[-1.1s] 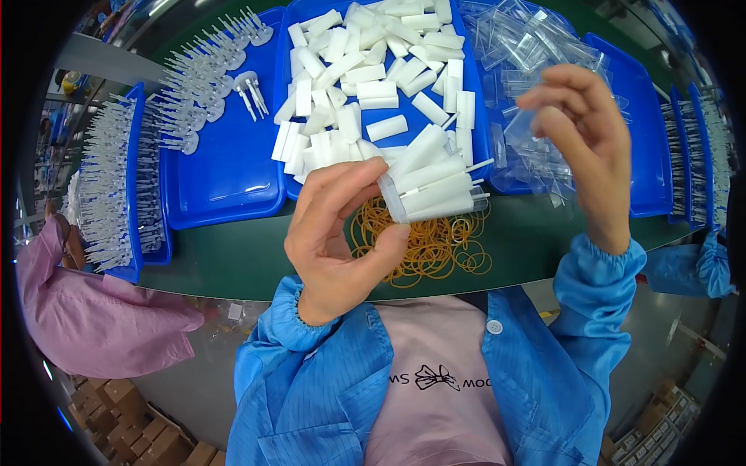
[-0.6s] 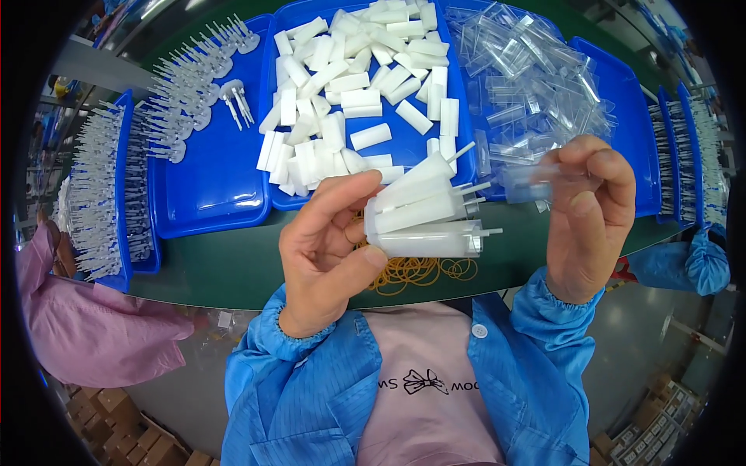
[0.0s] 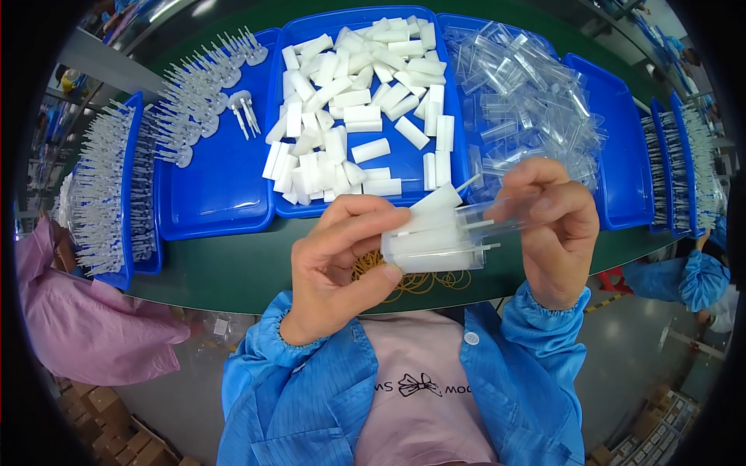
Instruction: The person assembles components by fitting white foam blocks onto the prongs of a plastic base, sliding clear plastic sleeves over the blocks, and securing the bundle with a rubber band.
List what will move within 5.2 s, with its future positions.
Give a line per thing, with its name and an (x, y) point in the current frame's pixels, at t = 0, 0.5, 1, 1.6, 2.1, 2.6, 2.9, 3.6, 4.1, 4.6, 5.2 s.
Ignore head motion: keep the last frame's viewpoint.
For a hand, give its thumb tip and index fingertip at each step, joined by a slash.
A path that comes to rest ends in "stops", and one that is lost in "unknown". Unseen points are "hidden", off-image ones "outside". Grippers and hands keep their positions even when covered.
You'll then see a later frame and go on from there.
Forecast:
pronged plastic base with white foam blocks: (427, 235) (423, 231) (429, 251) (414, 234) (406, 222) (410, 226) (427, 238) (435, 237) (417, 229) (393, 228) (411, 230)
clear plastic sleeve: (499, 214) (490, 222) (485, 232) (468, 231) (468, 222) (460, 233) (434, 212) (429, 216) (419, 208) hidden hidden
clear plastic sleeve: hidden hidden hidden hidden hidden hidden hidden hidden hidden (502, 164) (505, 216)
left hand: (394, 277)/(400, 214) (390, 267)/(400, 218) (417, 274)/(416, 226) (407, 257)/(408, 223) (413, 257)/(366, 181) (394, 269)/(361, 207) (410, 289)/(379, 227) (413, 284)/(394, 247) (411, 264)/(408, 229) (383, 244)/(379, 203) (397, 246)/(392, 205)
right hand: (526, 238)/(532, 210) (517, 241)/(522, 216) (512, 246)/(515, 219) (498, 240)/(497, 205) (491, 225)/(488, 202) (479, 245)/(488, 210) (469, 261)/(481, 228) (471, 267)/(480, 212) (445, 260)/(451, 227) (500, 170)/(501, 155) (511, 226)/(524, 161)

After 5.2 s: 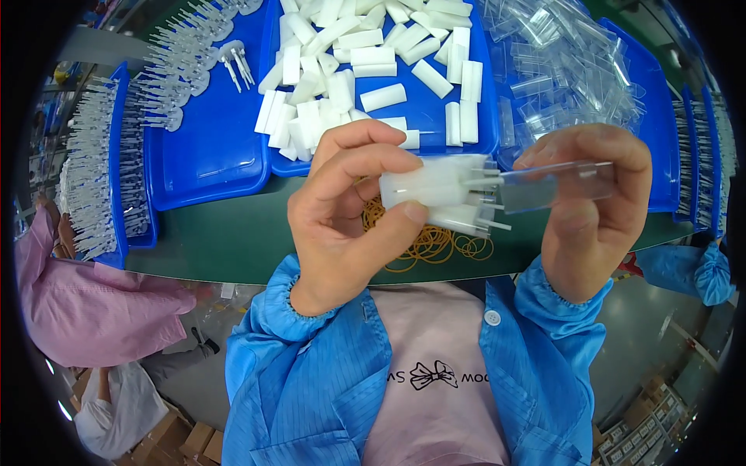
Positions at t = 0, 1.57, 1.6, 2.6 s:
pronged plastic base with white foam blocks: (434, 192) (438, 224) (436, 226) (435, 193)
clear plastic sleeve: (557, 186) (503, 204) (500, 207) (510, 199)
left hand: (416, 212)/(411, 161) (433, 216)/(435, 186) (432, 215)/(433, 185) (404, 234)/(376, 159)
right hand: (568, 202)/(579, 122) (516, 222)/(514, 192) (515, 223)/(511, 193) (537, 214)/(546, 166)

